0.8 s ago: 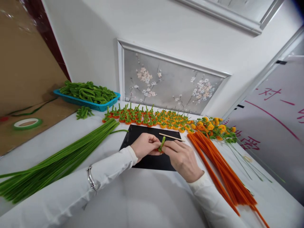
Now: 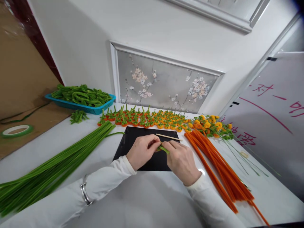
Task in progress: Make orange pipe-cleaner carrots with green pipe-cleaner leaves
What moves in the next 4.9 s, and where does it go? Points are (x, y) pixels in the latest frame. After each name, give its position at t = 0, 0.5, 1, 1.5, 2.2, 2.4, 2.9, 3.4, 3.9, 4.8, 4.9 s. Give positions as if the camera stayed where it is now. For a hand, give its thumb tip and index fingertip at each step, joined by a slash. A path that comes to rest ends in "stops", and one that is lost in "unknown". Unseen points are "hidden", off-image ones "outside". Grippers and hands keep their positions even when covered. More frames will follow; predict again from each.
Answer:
orange pipe-cleaner piece with green stem: (161, 148) (161, 142) (162, 142) (163, 142) (165, 140) (167, 138) (165, 140) (165, 144) (165, 145) (159, 143) (158, 143)
left hand: (161, 143)/(161, 146) (162, 137)/(159, 140) (165, 139)/(162, 140) (159, 132)/(161, 136) (163, 138)/(164, 139) (160, 132)/(163, 135) (163, 140)/(164, 137) (166, 149)/(166, 142) (166, 150)/(167, 138) (161, 144)/(162, 141) (160, 143)/(161, 140)
right hand: (168, 148)/(163, 149) (168, 142)/(166, 142) (168, 143)/(164, 145) (173, 144)/(163, 142) (168, 143)/(163, 141) (167, 143)/(165, 148) (172, 141)/(168, 134) (169, 141)/(166, 142) (170, 140)/(166, 143) (162, 146)/(159, 144) (162, 147)/(159, 145)

